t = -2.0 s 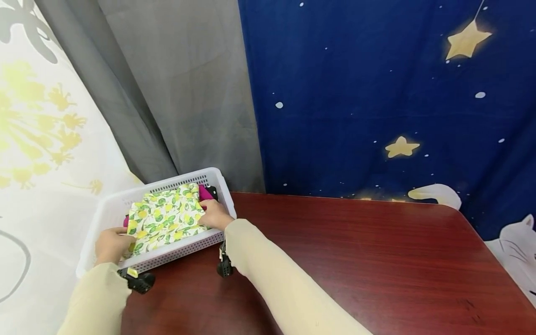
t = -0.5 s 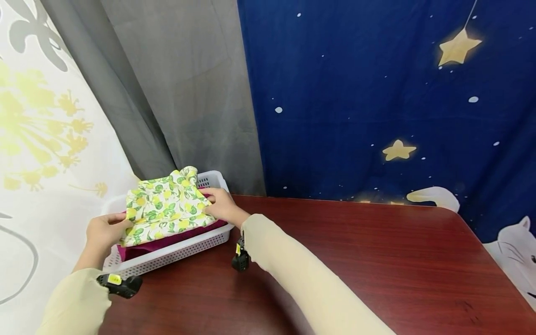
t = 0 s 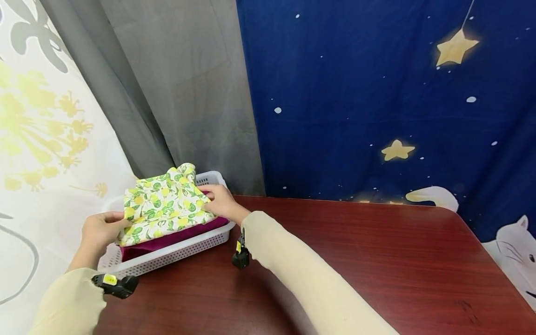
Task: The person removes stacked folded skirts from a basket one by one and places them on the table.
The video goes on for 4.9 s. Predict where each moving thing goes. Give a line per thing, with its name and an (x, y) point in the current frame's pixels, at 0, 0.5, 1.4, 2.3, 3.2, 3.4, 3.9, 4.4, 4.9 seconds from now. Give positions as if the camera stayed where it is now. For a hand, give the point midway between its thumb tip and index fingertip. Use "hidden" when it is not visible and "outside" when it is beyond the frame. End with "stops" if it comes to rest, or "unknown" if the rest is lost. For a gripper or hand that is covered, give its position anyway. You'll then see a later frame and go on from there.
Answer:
lemon print skirt: (165, 207) (166, 207) (171, 201) (212, 190) (271, 192) (278, 194) (290, 202) (293, 216) (290, 222)
left hand: (122, 221) (120, 218) (123, 212) (169, 194) (227, 193) (236, 195) (251, 202) (256, 213) (251, 224)
right hand: (193, 198) (194, 197) (200, 192) (241, 183) (294, 189) (302, 194) (312, 203) (314, 217) (310, 224)

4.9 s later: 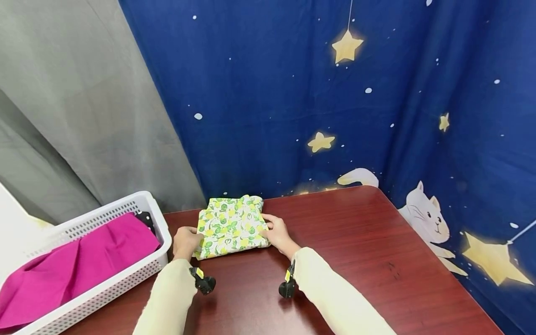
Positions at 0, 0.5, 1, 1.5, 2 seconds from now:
left hand: (193, 237) (195, 240) (199, 223) (171, 213) (128, 219)
right hand: (254, 225) (258, 223) (258, 203) (232, 194) (197, 197)

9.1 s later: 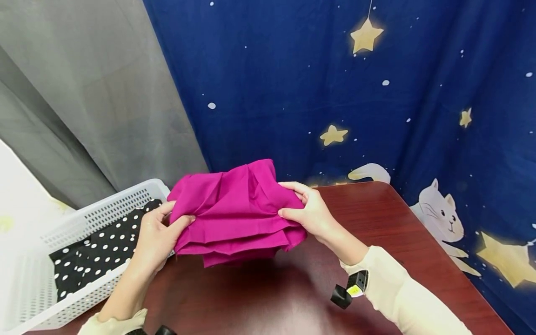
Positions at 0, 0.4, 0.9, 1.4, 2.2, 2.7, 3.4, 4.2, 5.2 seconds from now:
magenta pleated skirt: (237, 214) (243, 225) (248, 239) (248, 245) (251, 254) (251, 257) (250, 258) (246, 259) (246, 259)
left hand: (187, 212) (195, 224) (203, 235) (206, 240) (210, 252) (212, 260) (212, 261) (198, 259) (143, 240)
right hand: (273, 199) (277, 211) (279, 227) (278, 236) (279, 248) (281, 253) (283, 254) (289, 231) (239, 196)

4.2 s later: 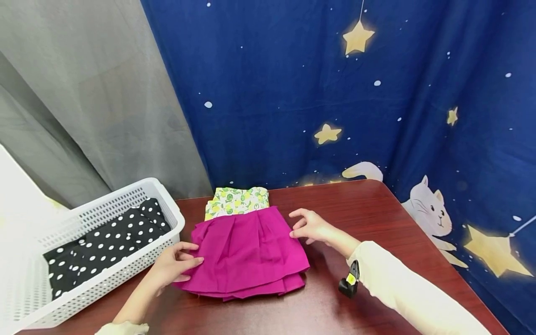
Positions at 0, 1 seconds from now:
left hand: (195, 256) (141, 236)
right hand: (285, 227) (236, 193)

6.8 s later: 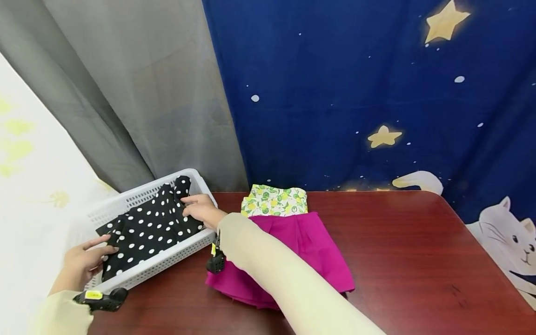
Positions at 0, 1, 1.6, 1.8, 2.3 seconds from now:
black polka dot skirt: hidden (157, 217) (178, 205) (185, 203) (201, 196)

